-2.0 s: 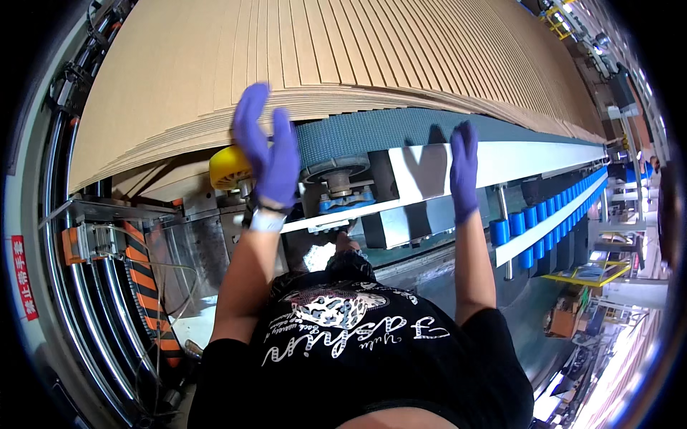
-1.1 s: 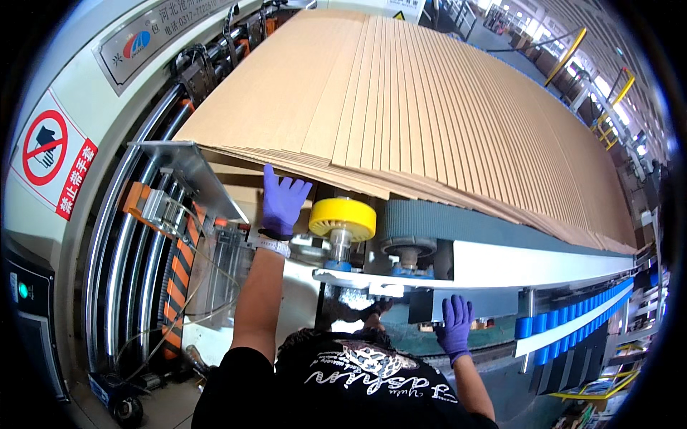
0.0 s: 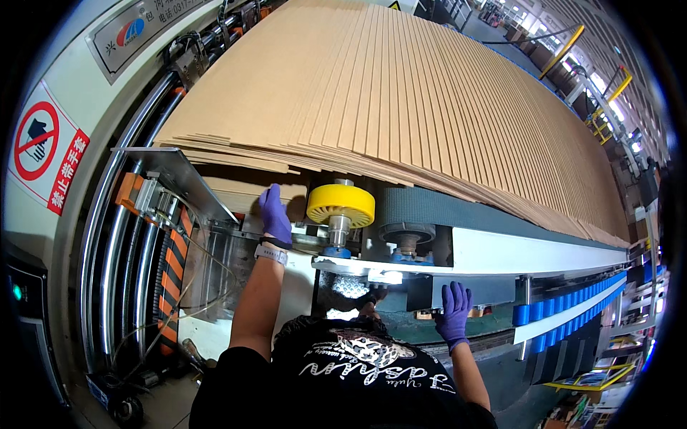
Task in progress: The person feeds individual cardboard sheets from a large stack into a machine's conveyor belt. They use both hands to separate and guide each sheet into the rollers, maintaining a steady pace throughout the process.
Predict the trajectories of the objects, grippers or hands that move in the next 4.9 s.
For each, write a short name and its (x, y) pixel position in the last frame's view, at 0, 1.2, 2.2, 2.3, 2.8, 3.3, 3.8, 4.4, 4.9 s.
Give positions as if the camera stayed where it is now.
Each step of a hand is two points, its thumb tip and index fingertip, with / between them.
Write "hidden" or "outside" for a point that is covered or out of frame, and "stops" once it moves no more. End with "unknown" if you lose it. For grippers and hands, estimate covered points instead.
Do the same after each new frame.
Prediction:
left hand: (274, 186)/(271, 185) (296, 189)/(295, 184) (234, 137)/(250, 135) (228, 139)/(246, 137) (251, 185)/(256, 178) (266, 212)/(279, 211) (274, 223)/(289, 221) (265, 213)/(278, 221) (279, 216)/(269, 202)

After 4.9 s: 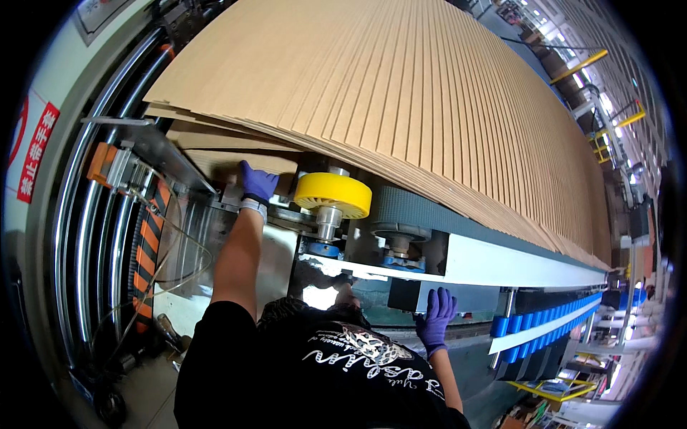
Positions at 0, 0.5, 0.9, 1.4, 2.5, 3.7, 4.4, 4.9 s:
overlapping stack of brown cardboard sheets: (386, 80) (415, 75) stops
left hand: (264, 189)/(255, 174) (275, 198)/(289, 192) (326, 222)/(314, 210) (318, 208)/(307, 201) (315, 227)/(318, 215) (343, 219)/(333, 185) (284, 216)/(282, 201) (257, 217)/(262, 207)
right hand: (417, 317)/(433, 290) (420, 310)/(435, 288) (414, 301)/(421, 285) (409, 281)/(415, 265) (418, 307)/(431, 286) (418, 311)/(433, 292) stops

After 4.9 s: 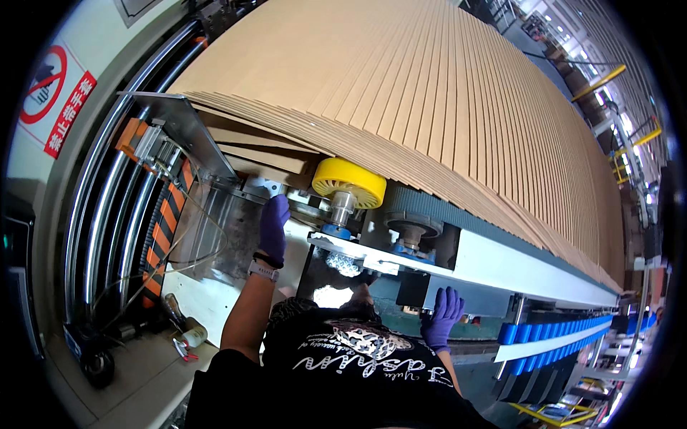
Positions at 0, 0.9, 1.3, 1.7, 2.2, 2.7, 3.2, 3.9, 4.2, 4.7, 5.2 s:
overlapping stack of brown cardboard sheets: (403, 80) (403, 80) (416, 80) (428, 80) (457, 99) (431, 86) (431, 86) (431, 86) (429, 82) (454, 82) (450, 75)
left hand: (274, 201)/(280, 194) (258, 141)/(253, 133) (263, 84)/(234, 80) (284, 107)/(272, 91) (240, 91)/(245, 86) (243, 152)/(246, 166) (257, 167)/(261, 180) (258, 163)/(259, 162) (258, 107)/(250, 91) (284, 123)/(272, 102) (249, 130)/(257, 115)

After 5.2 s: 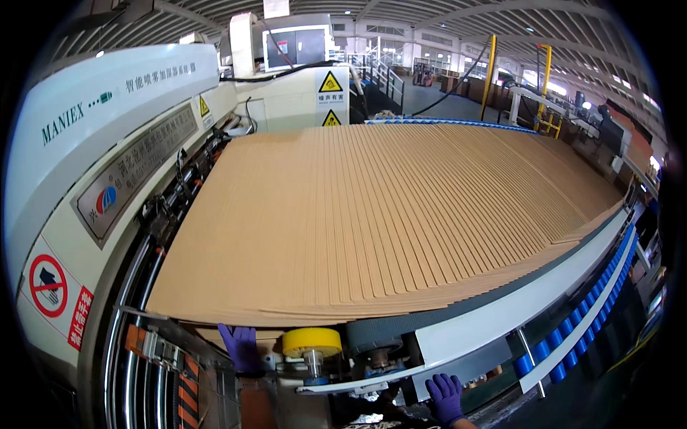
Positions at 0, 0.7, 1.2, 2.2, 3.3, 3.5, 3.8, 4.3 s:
overlapping stack of brown cardboard sheets: (349, 214) (308, 245) stops
left hand: (224, 326)/(225, 313) (306, 366)/(299, 357) (315, 368)/(304, 357) (321, 370)/(306, 360) (299, 373)/(296, 364) (273, 378)/(281, 373) (254, 351)/(264, 340) (246, 339)/(260, 329)
right hand: (429, 401)/(429, 382) (439, 396)/(438, 374) (437, 394)/(438, 372) (439, 394)/(438, 374) (441, 395)/(441, 373) (440, 397)/(443, 374) stops

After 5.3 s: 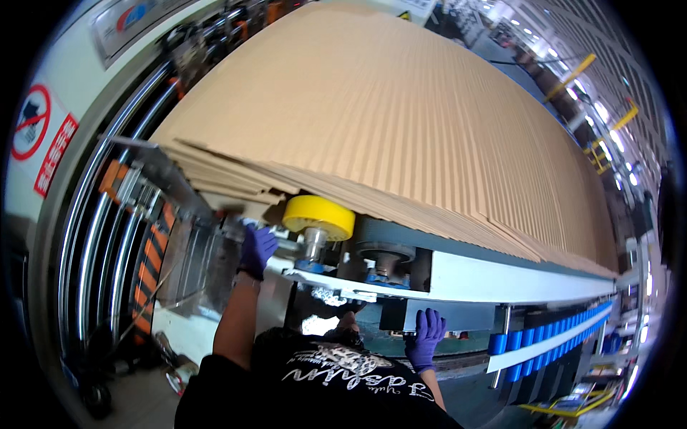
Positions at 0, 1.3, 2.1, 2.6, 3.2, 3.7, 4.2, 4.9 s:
left hand: (251, 221)/(272, 225) (299, 245)/(303, 236) (302, 245)/(307, 237) (302, 246)/(308, 238) (297, 245)/(300, 236) (292, 242)/(297, 237) (286, 241)/(295, 234) (226, 162)/(249, 152)

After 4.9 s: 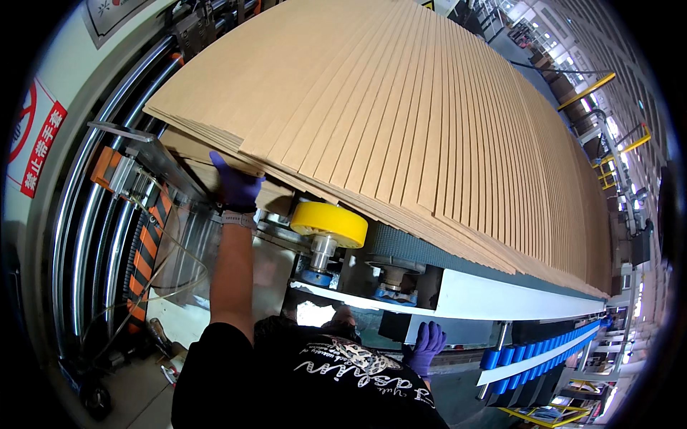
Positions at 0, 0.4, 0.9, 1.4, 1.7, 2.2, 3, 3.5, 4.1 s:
overlapping stack of brown cardboard sheets: (381, 107) (379, 110) (390, 104) (382, 104) (383, 109) (380, 102) (398, 97) (386, 94) (387, 99)
left hand: (216, 155)/(241, 142) (262, 180)/(251, 166) (247, 185)/(257, 186) (247, 168)/(267, 165) (250, 161)/(274, 161) (242, 171)/(265, 179) (245, 132)/(242, 124) (208, 135)/(222, 127) (240, 216)/(265, 215)

